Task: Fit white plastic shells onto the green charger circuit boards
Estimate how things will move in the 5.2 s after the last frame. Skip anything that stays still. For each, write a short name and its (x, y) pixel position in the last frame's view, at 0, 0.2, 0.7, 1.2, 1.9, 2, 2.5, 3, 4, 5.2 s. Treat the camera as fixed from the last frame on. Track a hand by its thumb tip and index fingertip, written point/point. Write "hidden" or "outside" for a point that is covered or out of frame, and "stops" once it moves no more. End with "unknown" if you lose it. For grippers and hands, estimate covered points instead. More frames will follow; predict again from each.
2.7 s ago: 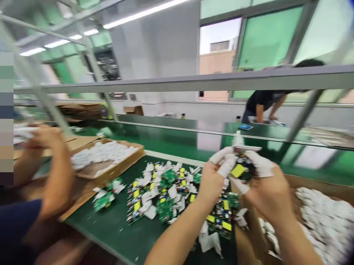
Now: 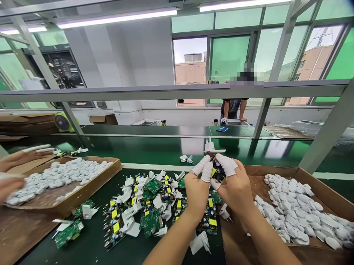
green charger circuit board with white plug: (216, 169) (211, 161) (202, 158) (203, 162) (206, 175) (205, 173) (208, 169) (209, 170) (130, 160) (130, 160)
green charger circuit board with white plug: hidden hidden hidden (196, 167) (189, 170) (189, 171) (193, 165) (192, 164) (131, 145) (178, 153)
left hand: (212, 162)/(212, 156) (193, 151)/(201, 150) (197, 177)/(194, 177) (197, 169)/(198, 167) (188, 154)/(190, 152) (192, 162)/(197, 159) (203, 166)/(199, 153) (189, 154)/(192, 158) (142, 150)/(140, 149) (179, 150)/(176, 147)
right hand: (215, 172)/(216, 156) (206, 164)/(209, 147) (212, 160)/(215, 152) (245, 193)/(241, 187) (207, 173)/(206, 177) (208, 170)/(207, 176) (208, 165)/(212, 170) (216, 159)/(204, 171) (264, 202)/(260, 199) (303, 226)/(306, 231)

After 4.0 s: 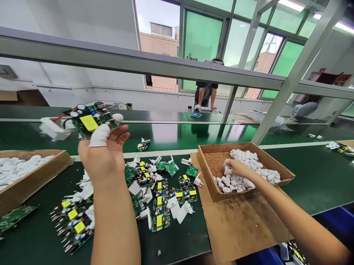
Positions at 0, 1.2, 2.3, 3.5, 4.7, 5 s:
green charger circuit board with white plug: (93, 120) (158, 133) (188, 138) (195, 142) (203, 145) (198, 146)
left hand: (111, 127)/(108, 126) (159, 129)/(155, 126) (196, 136)/(194, 138) (202, 142)/(197, 141) (213, 153)/(211, 148) (201, 150)/(200, 150)
right hand: (230, 169)/(228, 168) (255, 177)/(256, 179) (196, 145)/(191, 141) (197, 144)/(194, 132) (204, 141)/(200, 148) (205, 143)/(190, 145)

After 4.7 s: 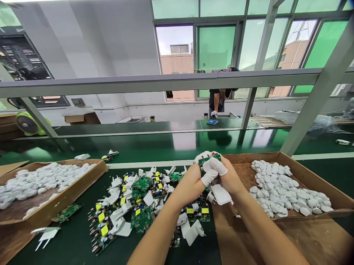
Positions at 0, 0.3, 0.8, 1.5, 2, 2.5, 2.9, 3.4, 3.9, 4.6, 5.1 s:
green charger circuit board with white plug: (209, 160) (204, 161) (184, 152) (181, 151) (204, 161) (205, 154) (203, 157) (209, 160) (195, 149) (175, 156) (175, 156)
green charger circuit board with white plug: hidden hidden hidden hidden hidden hidden hidden hidden hidden (186, 179) (192, 168)
left hand: (219, 171)/(219, 163) (206, 167)/(207, 165) (185, 148)/(187, 149) (190, 151)/(184, 146) (209, 164)/(205, 150) (195, 150)/(201, 144) (196, 150)/(196, 146) (203, 163)/(204, 152) (195, 152)/(197, 141) (185, 174)/(183, 172) (193, 168)/(191, 168)
right hand: (208, 158)/(207, 163) (210, 159)/(197, 159) (208, 178)/(206, 173) (199, 195)/(193, 195) (209, 159)/(201, 153) (202, 161)/(207, 143) (201, 163)/(202, 146) (208, 171)/(208, 145) (198, 157)/(199, 140) (221, 159)/(225, 157) (261, 201)/(250, 199)

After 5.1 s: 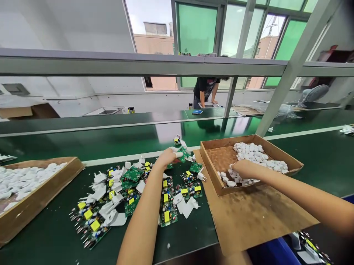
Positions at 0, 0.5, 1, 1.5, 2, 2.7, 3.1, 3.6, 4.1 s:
green charger circuit board with white plug: (183, 153) (177, 138) (187, 140) (187, 137) (183, 137) (190, 137) (192, 136) (196, 142) (188, 139)
left hand: (184, 153)/(182, 154) (175, 135)/(179, 133) (184, 132)/(188, 132) (194, 135)/(191, 133) (187, 134)/(186, 133) (186, 135)/(194, 135) (190, 137)/(198, 137) (203, 143)/(199, 150) (188, 132)/(193, 134)
right hand: (242, 173)/(234, 173) (226, 164)/(221, 164) (193, 141)/(188, 136) (191, 144)/(192, 127) (186, 146)/(185, 129) (191, 139)/(187, 132) (190, 138)/(185, 136) (199, 131)/(189, 135) (187, 147)/(182, 140)

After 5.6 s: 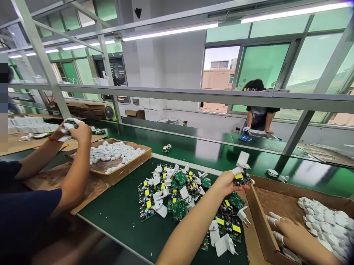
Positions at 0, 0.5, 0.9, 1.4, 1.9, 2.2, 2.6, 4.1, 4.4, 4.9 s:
green charger circuit board with white plug: (242, 178) (238, 166) (229, 161) (227, 160) (242, 176) (246, 172) (245, 173) (253, 170) (254, 170) (258, 175)
left hand: (244, 168)/(246, 175) (239, 160)/(242, 162) (225, 156)/(233, 159) (229, 157)/(228, 158) (249, 184)/(243, 179) (251, 179)/(248, 174) (250, 178)/(247, 170) (248, 163)/(248, 160) (250, 168)/(250, 162) (252, 170)/(248, 167)

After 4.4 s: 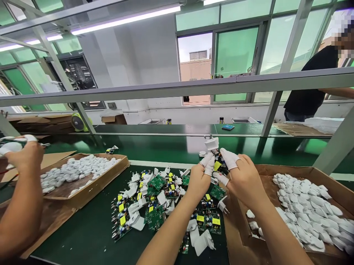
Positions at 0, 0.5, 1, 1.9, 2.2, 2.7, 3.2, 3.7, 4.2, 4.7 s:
green charger circuit board with white plug: (218, 163) (221, 168) (220, 166) (199, 160) stops
green charger circuit board with white plug: hidden hidden hidden (201, 200) (206, 196) (212, 190) (195, 159) (210, 161) stops
left hand: (216, 161)/(218, 153) (215, 163)/(214, 160) (218, 161)/(223, 163) (196, 170)/(194, 169) (222, 191)/(219, 195) (214, 185)/(212, 179) (189, 152)/(196, 150) (207, 151)/(211, 147) (219, 160)/(219, 154) (221, 163)/(219, 152)
right hand: (222, 168)/(219, 154) (218, 174)/(220, 152) (221, 173)/(223, 153) (225, 159)/(227, 155) (256, 218)/(249, 213) (260, 218)/(252, 216) (259, 207)/(249, 205) (218, 165)/(216, 154) (215, 165)/(214, 159) (214, 166)/(209, 153)

